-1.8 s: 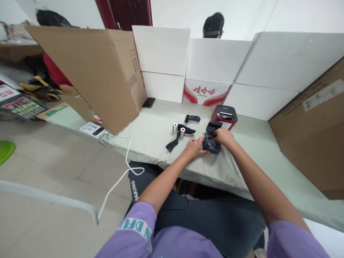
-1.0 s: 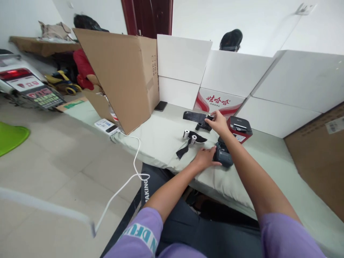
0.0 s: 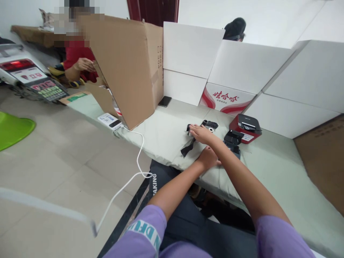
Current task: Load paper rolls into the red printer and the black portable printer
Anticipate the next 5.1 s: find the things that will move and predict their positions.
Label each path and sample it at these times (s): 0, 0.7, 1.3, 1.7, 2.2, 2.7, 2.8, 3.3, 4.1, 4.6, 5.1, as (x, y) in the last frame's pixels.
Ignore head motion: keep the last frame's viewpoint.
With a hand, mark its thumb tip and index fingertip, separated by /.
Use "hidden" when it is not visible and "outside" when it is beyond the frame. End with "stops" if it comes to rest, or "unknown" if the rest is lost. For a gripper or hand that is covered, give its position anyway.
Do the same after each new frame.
black portable printer: (233, 147) (230, 155) (229, 153) (229, 153) (229, 152) (229, 154) (229, 155) (229, 154) (235, 152) (255, 159) (255, 159)
paper roll with dark tail: (190, 130) (228, 120) (232, 144) (230, 147) (230, 147) hidden hidden hidden hidden hidden hidden
left hand: (223, 159)/(224, 148) (228, 164)/(222, 147) (227, 164)/(221, 146) (227, 163)/(223, 146) (228, 161)/(229, 160) (228, 163)/(228, 145) (228, 163)/(228, 145) (228, 163)/(227, 142) (224, 161)/(224, 139) (224, 154)/(225, 142) (236, 122)/(237, 127)
right hand: (191, 131)/(188, 126) (233, 121)/(230, 119) (234, 146)/(235, 144) (238, 143)/(239, 142) (242, 144)/(245, 143) (235, 149)/(237, 142) (235, 150)/(236, 141) (234, 149)/(237, 141) (227, 155)/(257, 147) (277, 151)/(287, 146) (252, 130)/(249, 129)

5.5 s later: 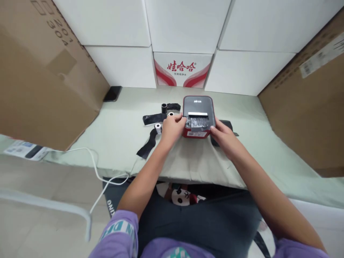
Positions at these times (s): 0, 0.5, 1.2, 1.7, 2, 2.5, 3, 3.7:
red printer with dark lid: (198, 118) (196, 128) (198, 126) stops
paper roll with dark tail: (171, 115) (171, 115) (171, 115) (171, 115) (171, 115) (171, 115) (169, 113) (174, 101)
paper roll with dark tail: hidden (197, 122) (175, 104) (157, 88) (145, 96) (144, 106) stops
left hand: (185, 118)/(188, 117) (186, 121)/(186, 116) (194, 121)/(197, 122) (163, 91)/(156, 81) (150, 96)/(142, 93) (147, 108)/(140, 102) (169, 115)/(171, 110) (180, 101)/(183, 99)

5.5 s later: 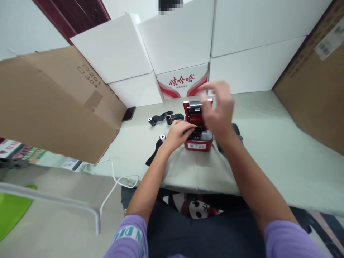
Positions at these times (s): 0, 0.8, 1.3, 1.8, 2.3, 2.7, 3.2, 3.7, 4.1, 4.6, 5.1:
black portable printer: (235, 134) (235, 134) (235, 134) (235, 134) (225, 138) (192, 143) (190, 145) (191, 145) (191, 147) stops
red printer with dark lid: hidden (198, 133) (198, 134) (209, 106) (208, 109) stops
right hand: (192, 104)/(188, 101) (207, 124)/(210, 109) (207, 130)/(203, 123) (217, 101)/(213, 97) (234, 122)/(231, 120) (202, 129)/(202, 125) (203, 130)/(201, 127) (205, 137)/(200, 127) (207, 141)/(199, 128) stops

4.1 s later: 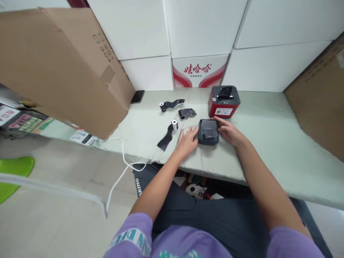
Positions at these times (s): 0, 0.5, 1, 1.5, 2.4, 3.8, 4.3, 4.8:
black portable printer: (208, 132) (207, 134) (209, 135) (210, 134) (210, 136) (207, 138) stops
paper roll with dark tail: hidden hidden hidden hidden (209, 127) (211, 127) (214, 123) (217, 115)
right hand: (218, 131)/(212, 118) (218, 131)/(212, 118) (218, 130)/(214, 117) (217, 121)/(215, 117) (208, 129)/(211, 124) (213, 128)/(212, 127) (216, 128)/(215, 122) (218, 120)/(219, 112)

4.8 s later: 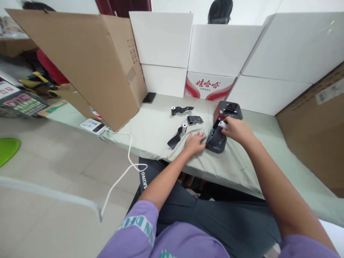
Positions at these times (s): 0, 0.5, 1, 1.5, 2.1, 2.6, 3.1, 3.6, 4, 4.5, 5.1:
paper roll with dark tail: (223, 125) (207, 109) (192, 121) (195, 124) stops
paper roll with dark tail: (184, 128) (184, 128) (184, 128) (184, 128) (195, 123) (221, 129) (218, 132) stops
right hand: (224, 129)/(225, 123) (203, 111)/(206, 106) (191, 123)/(192, 120) (192, 128)/(195, 124) (187, 122)/(189, 120) (220, 131)/(218, 126) (218, 133)/(218, 131) (220, 134)/(217, 130) (224, 137)/(219, 132) (224, 135)/(220, 134) (227, 126)/(231, 120)

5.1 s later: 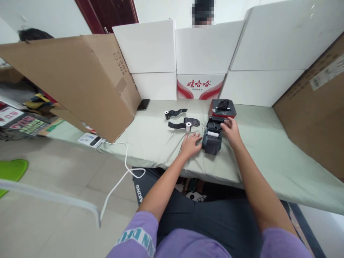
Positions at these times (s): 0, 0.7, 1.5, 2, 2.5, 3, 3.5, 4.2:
black portable printer: (212, 139) (211, 140) (210, 141) (212, 139) (236, 141) (246, 138) (244, 137) (248, 142)
right hand: (221, 124)/(224, 118) (216, 135)/(212, 129) (209, 137)/(209, 134) (202, 144)/(224, 135) (226, 148)/(252, 135) (234, 145)/(258, 133) (233, 137)/(255, 123) (223, 115)/(232, 112)

